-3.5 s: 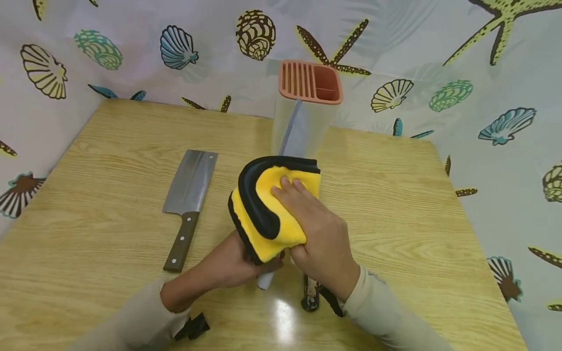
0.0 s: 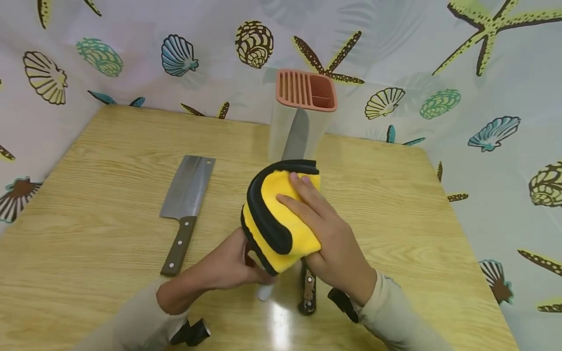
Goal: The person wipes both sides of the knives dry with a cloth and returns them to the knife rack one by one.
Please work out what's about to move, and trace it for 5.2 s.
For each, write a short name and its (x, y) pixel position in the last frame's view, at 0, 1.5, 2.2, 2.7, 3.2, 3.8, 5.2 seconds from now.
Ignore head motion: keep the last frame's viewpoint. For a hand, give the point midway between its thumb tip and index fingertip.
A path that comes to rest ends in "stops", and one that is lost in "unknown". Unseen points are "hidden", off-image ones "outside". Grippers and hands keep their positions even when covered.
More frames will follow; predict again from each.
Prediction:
yellow cloth with black trim: (281, 213) (277, 211) (312, 140) (331, 170) (276, 209) (309, 157) (272, 217)
white-handled knife: (284, 200) (281, 199) (286, 221) (280, 202) (283, 196) (286, 216) hidden
left hand: (282, 254) (280, 253) (281, 269) (284, 243) (282, 247) (284, 261) unknown
right hand: (295, 212) (276, 213) (324, 137) (341, 176) (280, 207) (318, 150) (277, 213)

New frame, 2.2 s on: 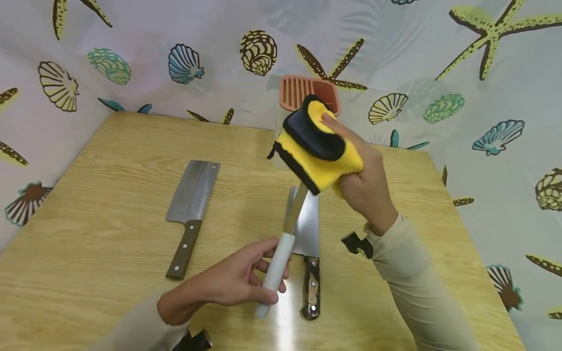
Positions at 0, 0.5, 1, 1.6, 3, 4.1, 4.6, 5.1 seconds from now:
yellow cloth with black trim: (316, 146) (337, 177) (281, 215) (314, 163) (278, 223) (362, 151) (267, 239) (274, 210)
white-handled knife: (291, 226) (285, 208) (288, 201) (292, 222) hidden (280, 211) hidden hidden
left hand: (287, 275) (290, 249) (287, 253) (289, 267) unknown
right hand: (329, 143) (346, 183) (286, 213) (323, 157) (283, 219) (375, 141) (273, 235) (280, 204)

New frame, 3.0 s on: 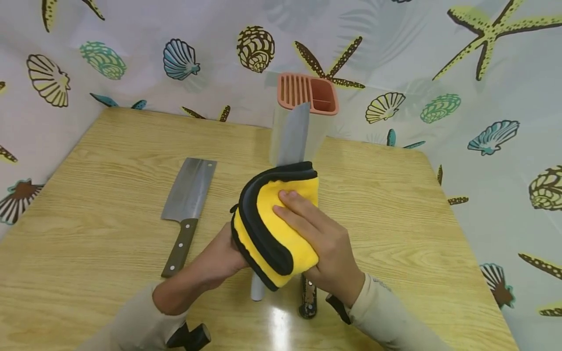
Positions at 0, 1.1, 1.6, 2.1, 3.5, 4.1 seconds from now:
yellow cloth with black trim: (275, 222) (361, 151) (264, 239) (272, 209) (272, 256) (275, 226)
right hand: (280, 218) (374, 141) (270, 235) (277, 204) (281, 244) (282, 219)

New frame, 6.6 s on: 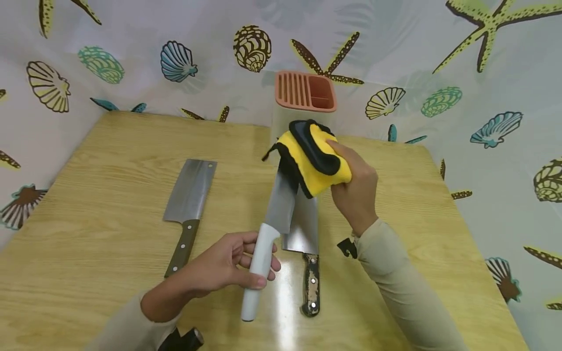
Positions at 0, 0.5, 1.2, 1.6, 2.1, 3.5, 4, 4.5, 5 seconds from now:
yellow cloth with black trim: (312, 156) (356, 160) (351, 171) (347, 173) (343, 175) (343, 176) (352, 174) (289, 222) (301, 191)
white-handled knife: (273, 222) (254, 225) (246, 221) (244, 230) stops
cleaver with worn black handle: (305, 241) (305, 241) (305, 241) (305, 241) (305, 241) (314, 233) (307, 223) (308, 215) (309, 206)
left hand: (274, 264) (259, 246) (250, 234) (245, 239) (249, 235) (306, 272) (315, 271) unknown
right hand: (328, 151) (372, 149) (365, 158) (359, 160) (357, 163) (357, 164) (364, 161) (299, 209) (305, 189)

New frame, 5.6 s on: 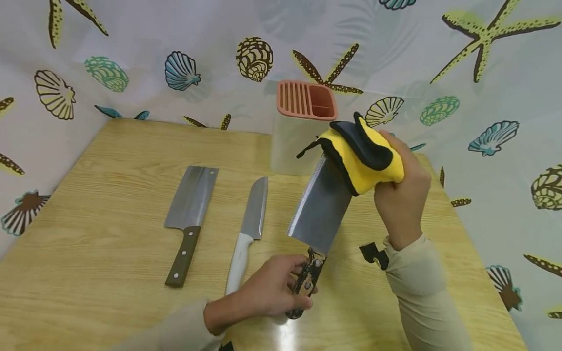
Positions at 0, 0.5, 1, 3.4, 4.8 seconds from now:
yellow cloth with black trim: (361, 153) (303, 225) (296, 221) (293, 210) (292, 224)
cleaver with worn black handle: (316, 229) (309, 215) (302, 202) (305, 191) hidden
right hand: (376, 145) (315, 207) (304, 215) (307, 203) (302, 215)

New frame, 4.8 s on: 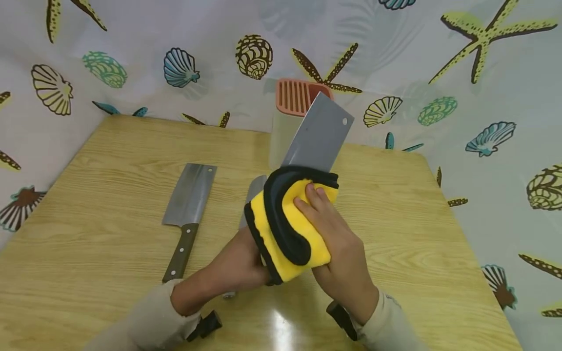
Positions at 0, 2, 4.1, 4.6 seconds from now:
yellow cloth with black trim: (290, 221) (297, 209) (388, 159) (349, 199)
cleaver with worn black handle: hidden (290, 195) (312, 226) (289, 203)
right hand: (300, 213) (302, 203) (386, 154) (362, 189)

